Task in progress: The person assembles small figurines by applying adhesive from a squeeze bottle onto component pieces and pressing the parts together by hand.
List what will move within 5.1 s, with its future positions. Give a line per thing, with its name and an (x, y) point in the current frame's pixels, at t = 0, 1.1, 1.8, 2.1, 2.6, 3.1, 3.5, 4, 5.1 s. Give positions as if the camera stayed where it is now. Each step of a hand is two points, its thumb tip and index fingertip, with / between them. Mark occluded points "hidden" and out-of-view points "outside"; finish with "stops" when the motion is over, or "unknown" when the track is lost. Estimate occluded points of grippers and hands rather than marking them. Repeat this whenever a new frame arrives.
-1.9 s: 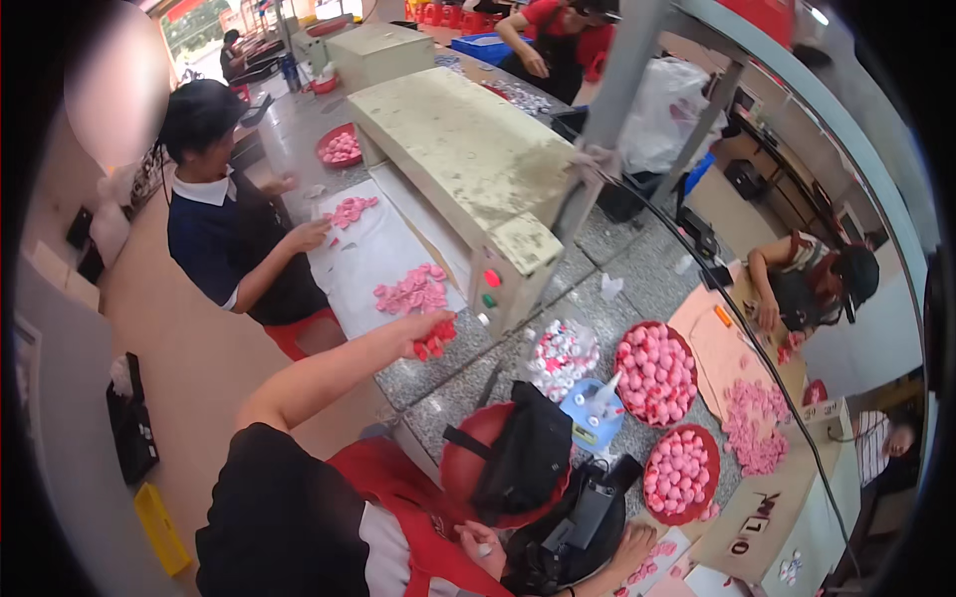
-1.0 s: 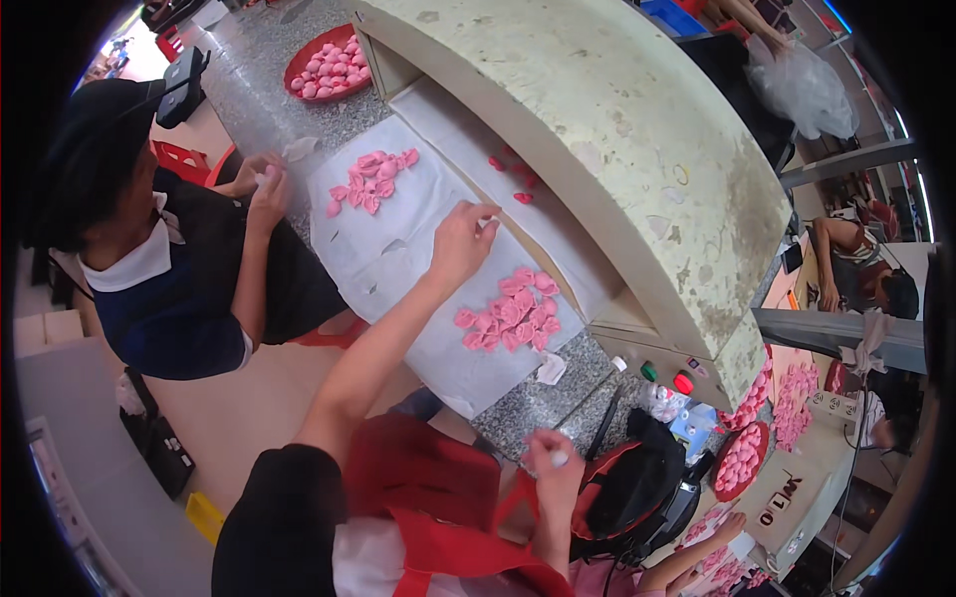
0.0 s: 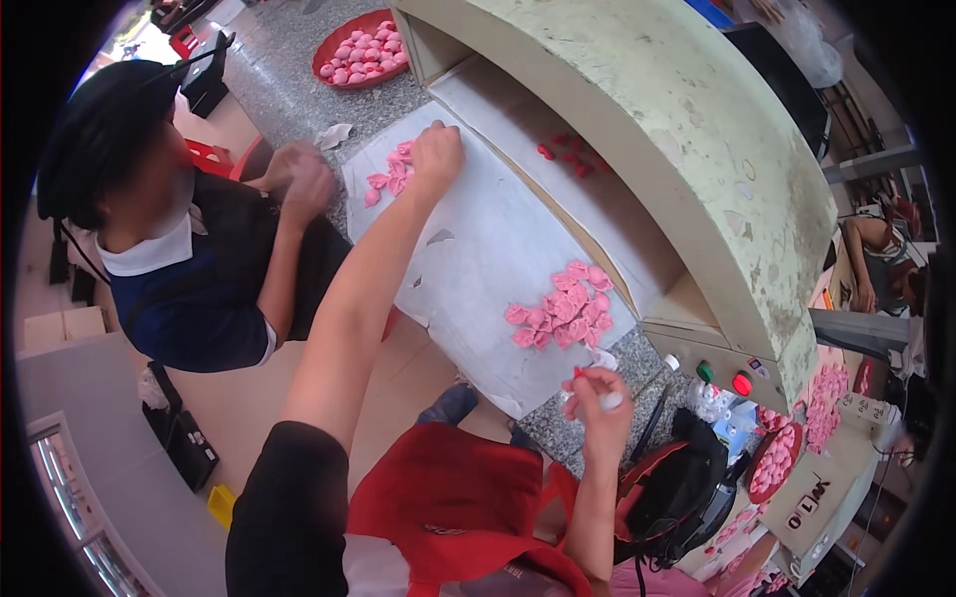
translucent glue squeeze bottle: (600, 401) outside outside (657, 588) (642, 563) (660, 572) outside outside outside
pink figurine half shell: (438, 131) (675, 559) (638, 577) (637, 556) (622, 529) (654, 491) (644, 557) (632, 579) (625, 589)
red figurine feet piece: (578, 376) (684, 587) (649, 584) (644, 566) (631, 544) (638, 508) (616, 571) (602, 589) outside
left hand: (450, 144)/(453, 131) (660, 574)/(699, 525) (625, 595)/(647, 563) (627, 572)/(648, 545) (616, 543)/(628, 521) (636, 503)/(667, 457) (611, 563)/(661, 516) (605, 573)/(649, 535) (603, 584)/(643, 547)
right hand: (578, 383)/(585, 369) (682, 596)/(698, 574) (640, 596)/(650, 580) (620, 580)/(638, 565) (617, 545)/(637, 542) (640, 552)/(686, 550) outside outside outside

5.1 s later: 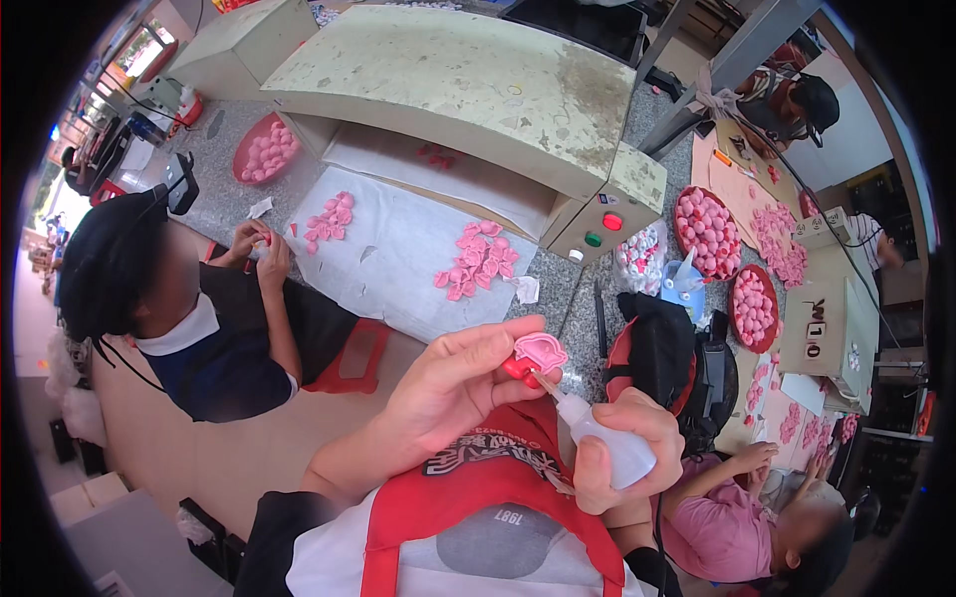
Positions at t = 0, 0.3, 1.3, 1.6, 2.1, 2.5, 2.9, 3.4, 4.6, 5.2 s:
translucent glue squeeze bottle: (609, 445) (613, 447) (613, 445) (614, 451) (612, 458) (609, 457) (622, 450) (606, 461) (621, 462) (612, 464)
pink figurine half shell: (541, 352) (544, 355) (541, 353) (541, 355) (541, 359) (541, 362) (537, 359) (536, 359) (524, 348) (520, 354)
right hand: (579, 435)/(612, 405) (582, 436)/(616, 409) (584, 432)/(610, 405) (583, 436)/(608, 410) (576, 444)/(607, 419) (578, 441)/(608, 416) (591, 436)/(621, 411) (576, 441)/(605, 417) (591, 443)/(624, 423) (585, 445)/(615, 426)

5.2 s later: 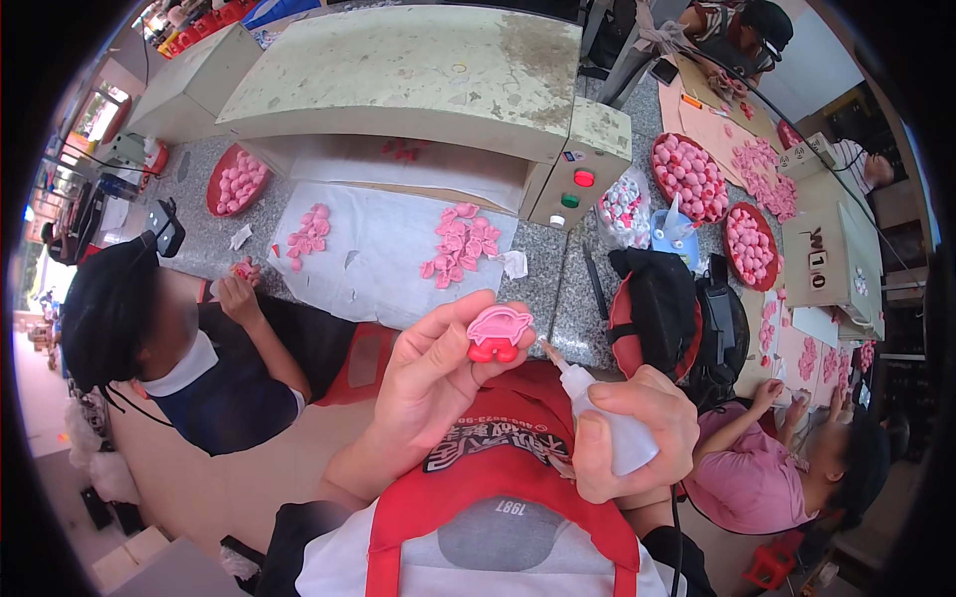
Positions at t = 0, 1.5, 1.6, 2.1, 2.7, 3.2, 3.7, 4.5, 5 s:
translucent glue squeeze bottle: (614, 427) (586, 439) (586, 436) (553, 290) (544, 260) (583, 292) (543, 295) (566, 313) (551, 394)
pink figurine half shell: (499, 325) (493, 314) (494, 312) (398, 289) (405, 310) (437, 307) (441, 312) (455, 317) (489, 325)
red figurine feet piece: (493, 351) (487, 340) (488, 339) (400, 304) (407, 325) (437, 322) (444, 328) (454, 335) (481, 350)
pink figurine half shell: hidden hidden hidden hidden (506, 266) (558, 289) (552, 296) (526, 289) (497, 337)
white paper scrap: (515, 264) (515, 264) (515, 264) (515, 264) (502, 267) (545, 273) stops
left hand: (451, 331)/(486, 291) (445, 319)/(480, 283) (446, 318)/(481, 282) (375, 294)/(404, 281) (377, 315)/(402, 299) (409, 307)/(434, 294) (411, 314)/(438, 299) (417, 320)/(450, 300) (460, 329)/(487, 300)
right hand: (584, 410)/(608, 384) (552, 426)/(573, 393) (550, 424)/(570, 391) (540, 291)/(544, 272) (516, 263)/(520, 256) (561, 285)/(565, 281) (540, 295)/(549, 286) (524, 303)/(529, 283) (503, 354)/(506, 334)

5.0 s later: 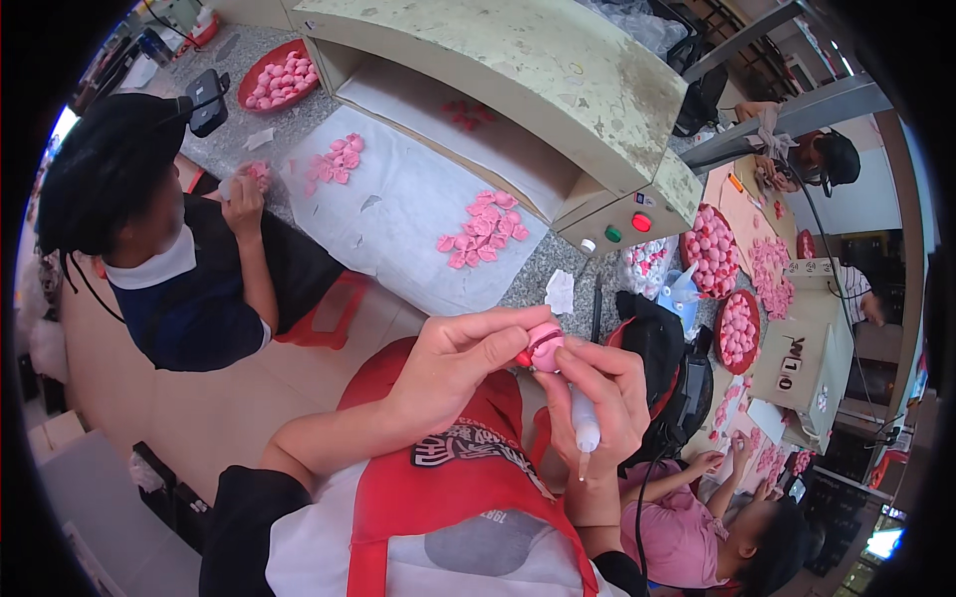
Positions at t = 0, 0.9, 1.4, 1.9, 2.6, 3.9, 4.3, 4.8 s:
translucent glue squeeze bottle: (586, 422) (582, 431) (598, 404) (596, 409) (592, 408) (606, 372) (606, 378) (597, 384)
pink figurine half shell: (541, 336) (541, 347) (523, 368) (517, 371) (532, 370) (542, 363) (538, 320) (543, 341)
red figurine feet piece: (524, 358) (519, 360) hidden hidden hidden (547, 387) (552, 327) (549, 332)
pink figurine half shell: (548, 352) (549, 353) (523, 377) (516, 379) (532, 376) (539, 367) (534, 325) (542, 346)
left hand: (514, 332)/(541, 309) (537, 378)/(554, 332) (504, 388)/(527, 349) (486, 383)/(515, 348) (509, 378)/(531, 343) (531, 374)/(556, 348) (530, 331)/(554, 302) (527, 350)/(553, 321)
right hand: (543, 369)/(564, 354) (543, 375)/(562, 362) (526, 393)/(554, 356) (526, 395)/(545, 375) (520, 396)/(557, 374) (560, 377)/(562, 342) (555, 360)/(581, 334) (545, 368)/(572, 351)

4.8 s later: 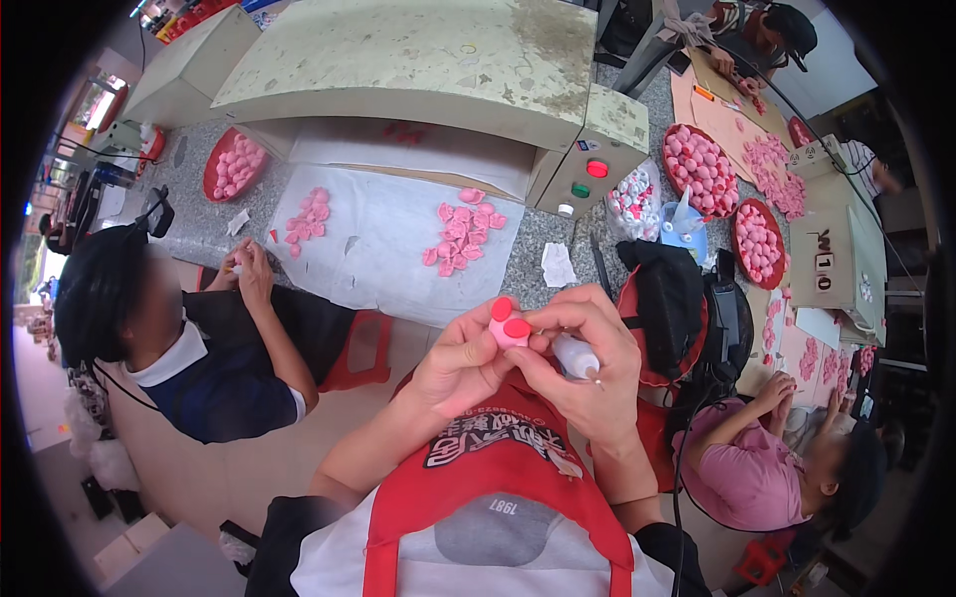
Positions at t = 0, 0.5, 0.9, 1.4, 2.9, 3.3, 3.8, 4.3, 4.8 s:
translucent glue squeeze bottle: (575, 357) (570, 382) (572, 371) (589, 367) (495, 266) (510, 320) (463, 178) (449, 158) (628, 289)
pink figurine half shell: (506, 328) (504, 330) (505, 323) (522, 336) (330, 205) hidden hidden hidden hidden
red figurine feet piece: (509, 318) (502, 318) (521, 315) (547, 338) hidden hidden hidden hidden hidden
pink figurine half shell: (506, 334) (504, 336) (502, 326) (523, 341) (334, 205) hidden hidden hidden hidden
pink figurine half shell: hidden hidden hidden hidden hidden hidden (322, 195) (353, 241) (502, 269)
red figurine feet piece: hidden hidden hidden hidden hidden hidden hidden (429, 165) (570, 271)
left hand: (490, 343)/(516, 305) (488, 344)/(507, 296) (500, 346)/(505, 291) (512, 353)/(525, 331) (332, 208)/(331, 203) (272, 162)/(271, 163) (317, 197)/(311, 191) (339, 246)/(347, 232) (464, 265)/(491, 230)
right hand: (518, 355)/(536, 330) (527, 347)/(546, 336) (534, 343)/(549, 333) (529, 354)/(536, 309) (453, 270)/(458, 253) (481, 315)/(485, 307) (442, 179)/(446, 176) (434, 164)/(435, 158) (561, 286)/(564, 255)

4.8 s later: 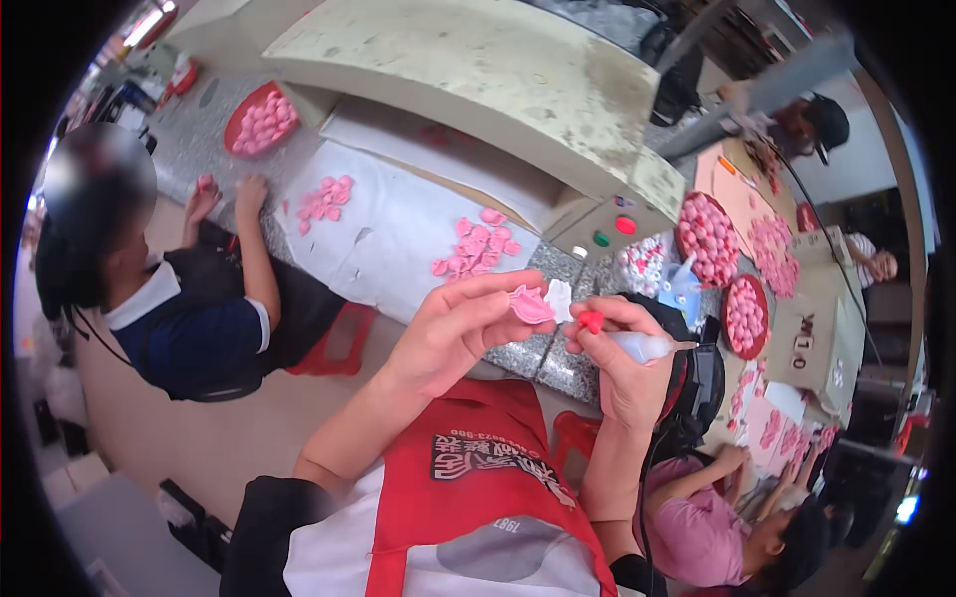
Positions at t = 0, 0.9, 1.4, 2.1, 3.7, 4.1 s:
translucent glue squeeze bottle: (639, 348) (671, 397) (617, 410) (630, 388) (571, 409) (553, 380)
pink figurine half shell: (530, 306) (611, 354) (545, 370) (583, 349) (544, 346) (531, 326)
red figurine feet piece: (590, 321) (633, 361) (572, 383) (600, 360) (546, 369) (533, 348)
left hand: (497, 295)/(525, 266) (591, 356)/(605, 334) (550, 397)/(542, 357) (574, 353)/(575, 338) (531, 364)/(546, 322) (521, 331)/(530, 301)
right hand: (579, 333)/(588, 305) (614, 380)/(628, 355) (587, 417)/(588, 385) (580, 377)/(599, 355) (547, 364)/(564, 351) (534, 353)/(546, 337)

